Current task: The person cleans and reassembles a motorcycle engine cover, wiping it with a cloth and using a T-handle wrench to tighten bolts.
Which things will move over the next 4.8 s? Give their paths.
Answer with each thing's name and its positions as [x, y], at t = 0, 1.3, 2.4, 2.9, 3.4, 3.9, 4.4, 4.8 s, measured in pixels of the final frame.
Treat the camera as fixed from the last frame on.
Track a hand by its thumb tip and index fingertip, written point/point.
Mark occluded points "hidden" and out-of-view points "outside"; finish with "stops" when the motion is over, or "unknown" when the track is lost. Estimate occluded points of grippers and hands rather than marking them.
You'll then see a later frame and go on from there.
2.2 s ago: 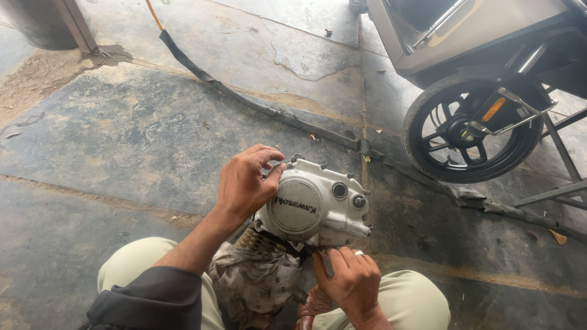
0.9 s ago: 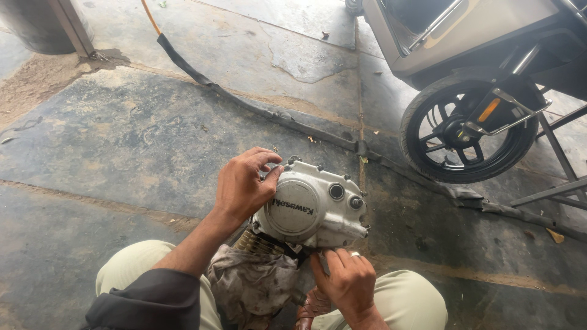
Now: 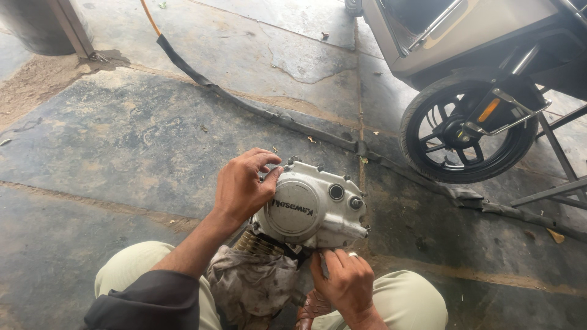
right hand: [316, 254]/[325, 256] [317, 254]/[326, 260] [316, 256]/[324, 258] [317, 255]/[326, 261] [327, 261]/[331, 260] [343, 257]/[339, 253] [349, 247]/[344, 247] [350, 246]/[347, 247]

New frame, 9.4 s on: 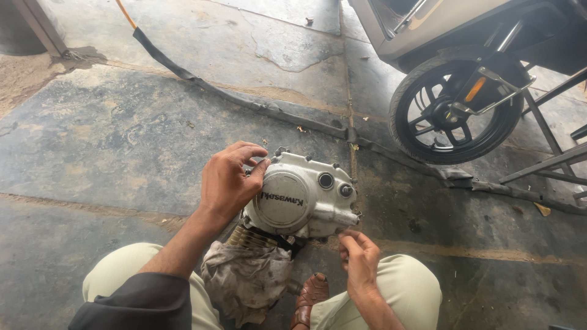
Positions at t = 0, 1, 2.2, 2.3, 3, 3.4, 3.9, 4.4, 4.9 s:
handful of dark metal bolts: hidden [377, 239] [395, 203] [389, 199] [375, 188] stops
right hand: [343, 237]/[340, 235] [387, 235]/[382, 236] [411, 202]/[404, 204] [405, 192]/[392, 192] [356, 183]/[360, 185] [361, 184]/[360, 179] stops

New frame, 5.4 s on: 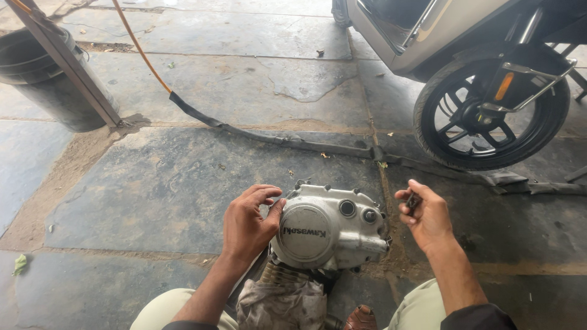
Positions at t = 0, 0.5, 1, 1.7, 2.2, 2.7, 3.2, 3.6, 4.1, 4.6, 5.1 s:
handful of dark metal bolts: [413, 201] [381, 197] [376, 192] stops
right hand: [414, 183]/[413, 192] [359, 196]/[363, 189] [353, 196]/[360, 190] [354, 191]/[357, 182] [352, 195]/[360, 190] [353, 194]/[354, 186] [352, 192]/[360, 185] [352, 193]/[359, 191] [352, 194]/[354, 186] [352, 194]/[360, 190] [352, 195]/[354, 185]

